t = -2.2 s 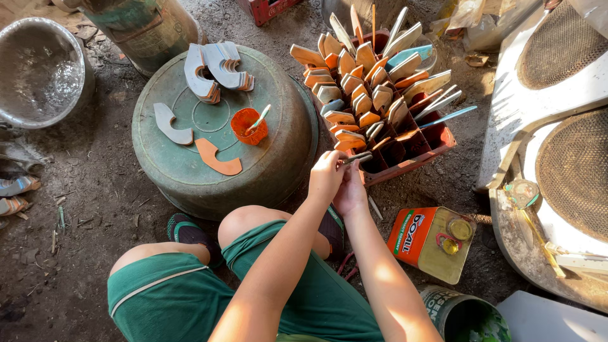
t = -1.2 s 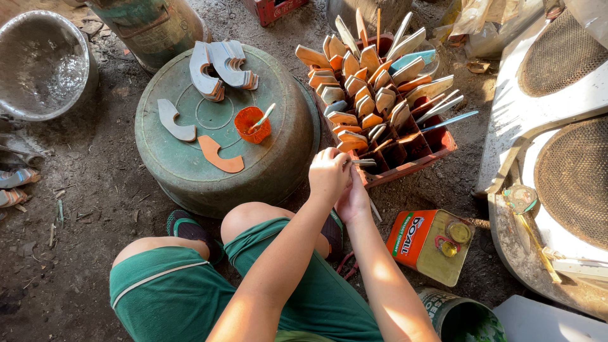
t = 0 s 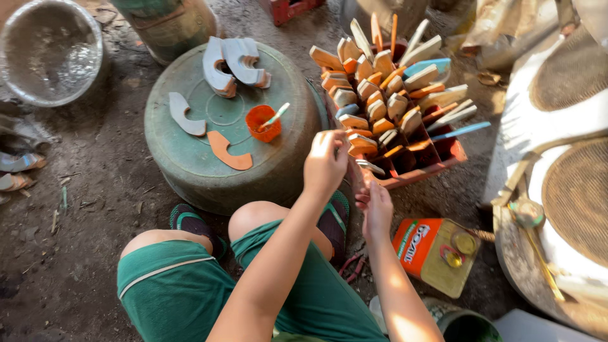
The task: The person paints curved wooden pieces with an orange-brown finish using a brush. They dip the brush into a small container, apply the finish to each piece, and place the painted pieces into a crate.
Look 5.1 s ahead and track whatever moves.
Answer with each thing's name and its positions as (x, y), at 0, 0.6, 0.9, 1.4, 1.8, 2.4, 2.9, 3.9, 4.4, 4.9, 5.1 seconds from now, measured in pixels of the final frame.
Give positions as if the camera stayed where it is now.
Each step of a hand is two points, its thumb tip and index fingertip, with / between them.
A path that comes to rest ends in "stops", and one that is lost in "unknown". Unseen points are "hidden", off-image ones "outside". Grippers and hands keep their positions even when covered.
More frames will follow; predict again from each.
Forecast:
orange curved wooden piece: (226, 155) (229, 151) (237, 150) (243, 137) (239, 133) (224, 130) (233, 129) (223, 129) (219, 130) (226, 121) (227, 118)
green and white toothbrush: (274, 117) (272, 123) (266, 122) (274, 133) (273, 135) (272, 136) (270, 138) (279, 133) (285, 138) (280, 145) (284, 141)
small orange cup: (263, 123) (263, 123) (263, 123) (263, 123) (263, 135) (260, 136) (257, 133) (247, 132) (247, 135) (256, 135) (258, 133)
left hand: (344, 147)/(340, 137) (246, 155)/(220, 157) (240, 149)/(228, 150) (252, 148)/(235, 134) (266, 148)/(246, 133) (252, 141)/(239, 133) (270, 150)/(242, 136) (267, 147)/(227, 131) (256, 146)/(224, 134) (262, 145)/(233, 125) (263, 143)/(234, 123)
right hand: (376, 182)/(370, 183) (289, 116)/(290, 115) (280, 116)/(282, 115) (282, 128)/(288, 129) (281, 130)/(286, 130) (278, 135)/(285, 142) (274, 135)/(283, 144) (295, 137)/(296, 140) (301, 138)/(295, 146) (290, 147)/(296, 152) (295, 142)/(295, 150)

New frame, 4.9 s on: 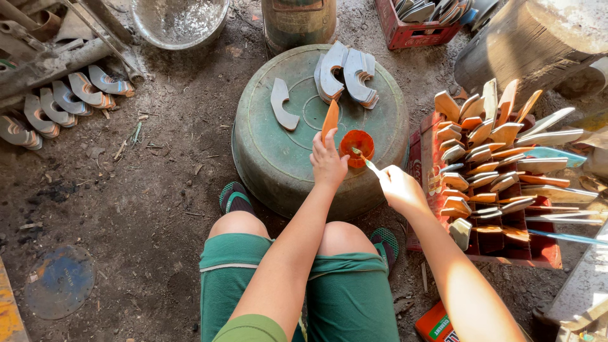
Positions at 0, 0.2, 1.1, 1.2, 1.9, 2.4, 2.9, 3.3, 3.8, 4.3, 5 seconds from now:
orange curved wooden piece: (330, 123) (332, 120) (339, 118) (341, 117) (342, 111) (344, 132) (353, 127) (358, 124) (353, 118) (353, 117) (353, 113)
green and white toothbrush: (371, 166) (377, 164) (385, 165) (386, 164) (403, 143) (394, 151) (391, 138) (390, 134) (393, 136) (407, 124) (414, 134)
left hand: (348, 157)/(333, 128) (349, 156)/(335, 127) (356, 154)/(345, 122) (356, 154)/(346, 122) (340, 120)/(331, 105) (342, 141)/(346, 125) (345, 144)/(351, 124) (345, 140)/(353, 120) (342, 132)/(346, 111) (341, 134)/(344, 115) (343, 127)/(349, 108)
right hand: (383, 174)/(384, 179) (389, 171)/(384, 177) (398, 181)/(393, 184) (399, 181)/(395, 184) (410, 172)/(407, 166) (399, 171)/(399, 155) (388, 156)/(391, 148) (395, 152)/(397, 144) (404, 148)/(404, 140) (411, 143)/(415, 132) (415, 145)/(412, 141)

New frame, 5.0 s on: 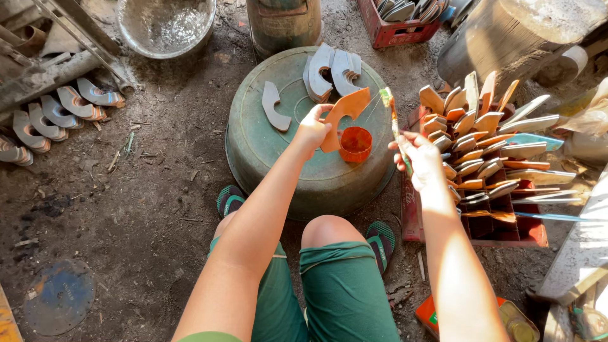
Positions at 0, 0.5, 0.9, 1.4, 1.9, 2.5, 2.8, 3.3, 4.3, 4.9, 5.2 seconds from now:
orange curved wooden piece: (338, 113) (342, 112) (347, 112) (348, 113) (346, 112) (340, 106) (339, 106) (327, 103) (339, 106) (357, 125) (358, 125)
green and white toothbrush: (396, 129) (373, 129) (395, 119) (372, 131) (370, 132) (390, 139) (389, 125) (365, 114) (401, 149) (388, 136) (396, 134)
left hand: (329, 127)/(334, 109) (335, 126)/(339, 109) (336, 122)/(342, 115) (342, 117)/(344, 113) (339, 132)/(345, 113) (329, 127)/(335, 105) (325, 123)/(332, 104) (328, 122)/(326, 108) (320, 141)/(325, 129) (333, 139)/(339, 137) (331, 139)/(341, 134)
right hand: (398, 139)/(395, 136) (384, 138)/(388, 134) (397, 133)/(402, 128) (377, 142)/(380, 137) (374, 143)/(377, 138) (398, 144)/(394, 142) (394, 139)/(397, 129) (371, 137)/(370, 129) (407, 153)/(402, 150) (395, 149)/(397, 146) (402, 148)/(404, 143)

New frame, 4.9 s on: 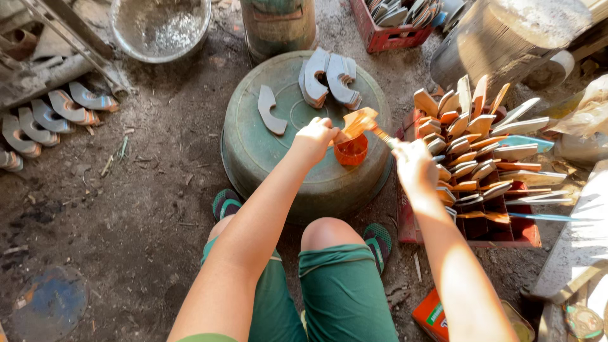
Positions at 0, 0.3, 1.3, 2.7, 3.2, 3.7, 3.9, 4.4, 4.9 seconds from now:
orange curved wooden piece: (354, 125) (356, 126) (361, 123) (366, 119) (363, 111) (372, 121) (374, 125) (371, 119) (355, 100)
green and white toothbrush: (385, 137) (393, 135) (383, 132) (403, 122) (387, 130) (396, 125) (402, 123) (409, 121) (388, 116)
left hand: (331, 140)/(337, 138) (328, 140)/(339, 135) (340, 138)/(345, 132) (338, 138)/(349, 127) (343, 134)/(345, 99) (337, 137)/(348, 97) (332, 141)/(349, 100) (340, 143)/(346, 96) (364, 145)/(332, 91)
right hand: (392, 149)/(394, 147) (399, 149)/(401, 144) (392, 142)/(395, 139) (412, 134)/(412, 124) (396, 142)/(396, 137) (405, 135)/(403, 127) (410, 133)/(411, 129) (415, 131)/(416, 126) (372, 134)/(372, 135)

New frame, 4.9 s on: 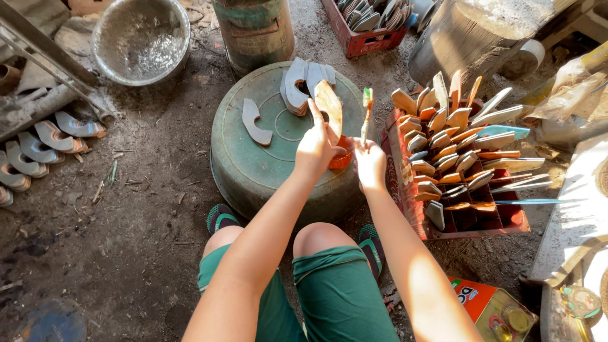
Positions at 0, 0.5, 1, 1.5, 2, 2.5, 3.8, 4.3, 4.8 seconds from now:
orange curved wooden piece: (332, 109) (351, 121) (339, 128) (316, 121) (315, 119) (330, 123) (337, 119) (338, 117) (333, 116)
green and white toothbrush: (366, 122) (386, 112) (370, 108) (335, 150) (374, 160) (352, 142) (366, 144) (372, 133) (368, 137)
left hand: (345, 152)/(308, 103) (322, 143)/(328, 109) (312, 139)/(314, 126) (294, 136)/(291, 126) (308, 148)/(294, 129) (311, 137)/(310, 136) (321, 140)/(318, 132) (325, 141)/(319, 130) (328, 147)/(315, 131)
right hand: (352, 140)/(353, 141) (376, 134)/(377, 130) (370, 127)/(370, 133) (345, 144)/(346, 145) (383, 165)/(376, 161) (355, 153)/(358, 147) (372, 157)/(374, 151) (379, 147)/(382, 144) (374, 150)/(376, 146)

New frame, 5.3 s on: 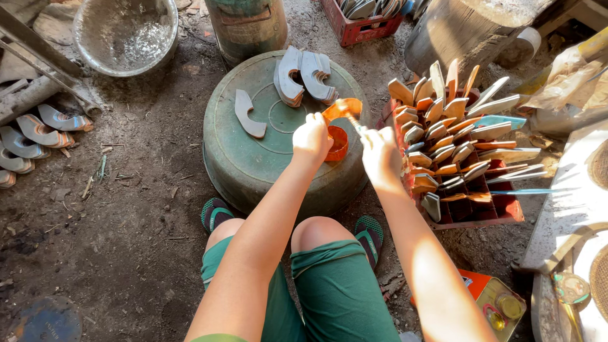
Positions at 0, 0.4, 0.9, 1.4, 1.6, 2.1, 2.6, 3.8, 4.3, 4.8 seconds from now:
orange curved wooden piece: (339, 108) (332, 110) (329, 107) (334, 111) (334, 106) (313, 129) (312, 133) (322, 145) (300, 134) (316, 137)
green and white toothbrush: (359, 128) (340, 142) (366, 133) (368, 125) (364, 127) (330, 137) (364, 128) (351, 123) (353, 131) (349, 131)
left hand: (330, 140)/(319, 124) (323, 141)/(313, 123) (323, 140)/(311, 123) (323, 141)/(314, 125) (325, 138)/(313, 117) (308, 126)/(319, 137) (292, 127)/(319, 135) (303, 141)/(322, 150) (286, 132)/(311, 135) (298, 132)/(324, 140)
right hand: (366, 136)/(368, 136) (349, 150)/(346, 148) (375, 145)/(374, 141) (375, 137)/(377, 136) (374, 142)/(374, 137) (342, 133)/(345, 133) (381, 135)/(377, 132) (376, 130)/(361, 122) (368, 132)/(360, 131) (362, 127)/(361, 128)

